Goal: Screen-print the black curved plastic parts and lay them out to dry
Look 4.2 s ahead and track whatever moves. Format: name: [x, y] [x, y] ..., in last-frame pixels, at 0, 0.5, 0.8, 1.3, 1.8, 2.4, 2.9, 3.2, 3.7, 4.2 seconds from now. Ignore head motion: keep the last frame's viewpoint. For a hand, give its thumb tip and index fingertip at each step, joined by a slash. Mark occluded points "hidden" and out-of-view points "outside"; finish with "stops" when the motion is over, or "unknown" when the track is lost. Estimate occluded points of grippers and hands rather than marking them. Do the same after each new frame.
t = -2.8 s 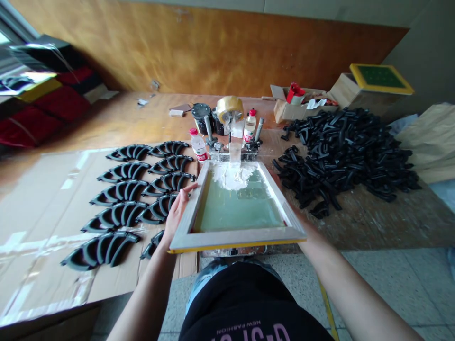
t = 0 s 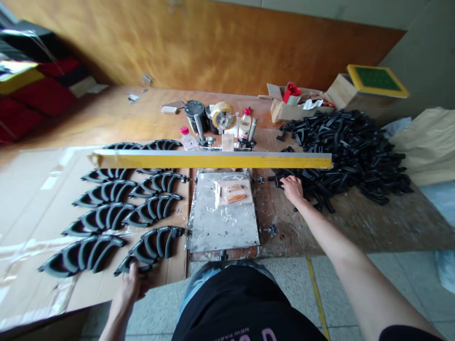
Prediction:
yellow-edged screen printing frame: [217, 159] [217, 159] [222, 193] [226, 209] [226, 210] [230, 180] [257, 148] stops
small wooden squeegee: [227, 142] [227, 142] [227, 142] [217, 178] [213, 201] [207, 145] [207, 145] hidden hidden hidden
black curved plastic part: [282, 180] [226, 192] hidden hidden hidden hidden [219, 196] [142, 270] [99, 267] [180, 234]
left hand: [139, 267]/[146, 278] [148, 171]/[166, 172] [159, 180]/[183, 180] [193, 214]/[191, 206] [192, 214]/[190, 206] [157, 168]/[178, 169] [199, 207]/[209, 209] [131, 264]/[146, 269] [109, 268]/[123, 261] [179, 239]/[184, 249]
right hand: [282, 185]/[278, 184] [226, 196]/[225, 195] unknown

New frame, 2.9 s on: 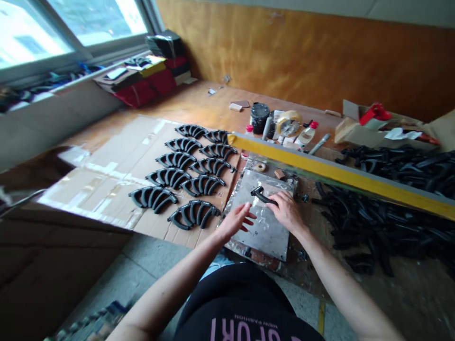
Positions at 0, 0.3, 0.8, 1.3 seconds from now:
black curved plastic part: [263, 197] [187, 229] [160, 213] [219, 216]
left hand: [248, 200]/[252, 205] [182, 221]/[188, 230] [166, 216]/[173, 216] [219, 219]/[218, 229]
right hand: [264, 205]/[264, 203] [201, 233]/[200, 223] [190, 230]/[199, 215] [238, 210]/[242, 205]

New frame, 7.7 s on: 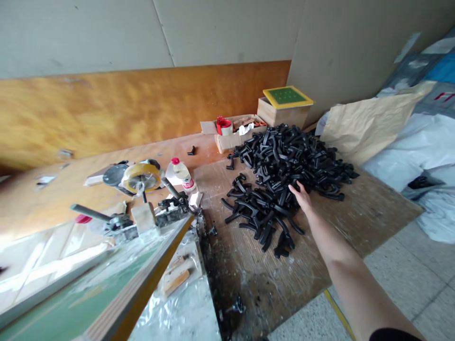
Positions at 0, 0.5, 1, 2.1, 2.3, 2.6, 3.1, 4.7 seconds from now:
yellow-edged screen printing frame: [100, 284] [100, 284] [100, 284] [100, 284] [100, 284] [100, 284] [157, 307] [146, 251]
black curved plastic part: hidden hidden [253, 243] [165, 294] [158, 285] [150, 290] hidden outside
handful of black plastic parts: [291, 188] [272, 209] [253, 243] [242, 259] [242, 259] [242, 259] hidden hidden
right hand: [290, 186]/[297, 183] [271, 210]/[277, 199] [257, 238]/[260, 221] [180, 280]/[176, 275] [153, 281]/[150, 282] [146, 291]/[138, 276] [199, 228]/[199, 216] [192, 226]/[194, 219]

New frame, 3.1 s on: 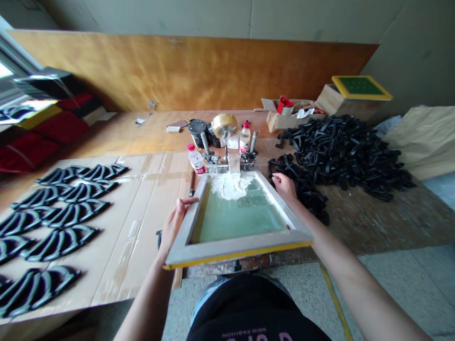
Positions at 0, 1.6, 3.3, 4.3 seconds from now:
yellow-edged screen printing frame: [235, 213] [236, 177] [237, 219] [239, 218]
small wooden squeegee: [234, 162] [234, 162] [234, 162] [237, 203]
left hand: [184, 202]/[197, 199] [178, 177]/[192, 176] [194, 213]/[199, 208] [206, 222]/[201, 213]
right hand: [270, 175]/[268, 168] [261, 174]/[261, 170] [261, 184]/[257, 179] [236, 203]/[232, 202]

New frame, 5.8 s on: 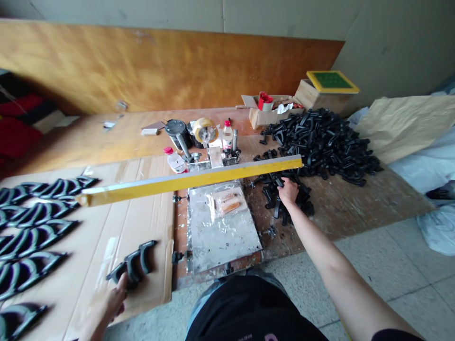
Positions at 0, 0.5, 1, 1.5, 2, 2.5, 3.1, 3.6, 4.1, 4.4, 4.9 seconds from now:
yellow-edged screen printing frame: [203, 178] [213, 171] [220, 196] [226, 220] [223, 223] [214, 179] [203, 177] [203, 177] [217, 225] [222, 221] [222, 221]
small wooden squeegee: [215, 157] [215, 157] [215, 157] [220, 204] [209, 179] [206, 162] [206, 162] [206, 162] [206, 162] [209, 181] [203, 204]
black curved plastic part: [281, 183] [219, 205] hidden hidden hidden [222, 203] [96, 301] [93, 295] stops
black curved plastic part: hidden hidden hidden hidden hidden hidden [268, 195] [221, 204] hidden hidden hidden
left hand: [126, 272]/[124, 290] [149, 179]/[172, 192] unknown
right hand: [278, 187]/[280, 180] [223, 207]/[220, 204] [228, 178]/[225, 166] [224, 206]/[224, 208] [216, 184]/[209, 173] [233, 197]/[233, 189] [273, 194]/[266, 193] [223, 207]/[222, 206] [247, 179]/[243, 174] [217, 183]/[214, 178] [223, 204]/[221, 207]

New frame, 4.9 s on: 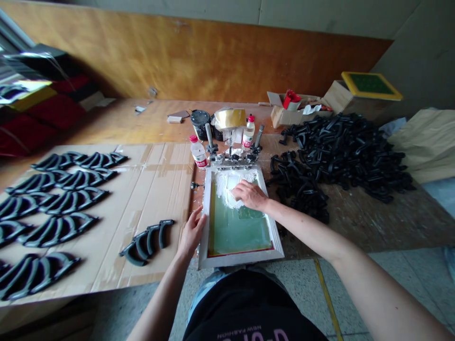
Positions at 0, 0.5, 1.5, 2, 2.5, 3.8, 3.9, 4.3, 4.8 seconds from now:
yellow-edged screen printing frame: [239, 213] [241, 214] [239, 163] [239, 163] [241, 207] [239, 214] [242, 202] [245, 165] [255, 159]
small wooden squeegee: [237, 192] [243, 155] [243, 155] [243, 155] [243, 155] [237, 165] [232, 150] stops
black curved plastic part: hidden hidden hidden [239, 196] hidden hidden hidden [241, 195] [184, 242]
left hand: [207, 216]/[205, 209] [194, 202]/[201, 199] unknown
right hand: [240, 197]/[237, 200] [248, 158]/[246, 146] [282, 200]/[277, 201] [244, 199]/[239, 196] [268, 172]/[265, 166] [237, 168]/[233, 153] [260, 156]/[259, 149] [248, 198]/[245, 190] [185, 251]/[185, 245]

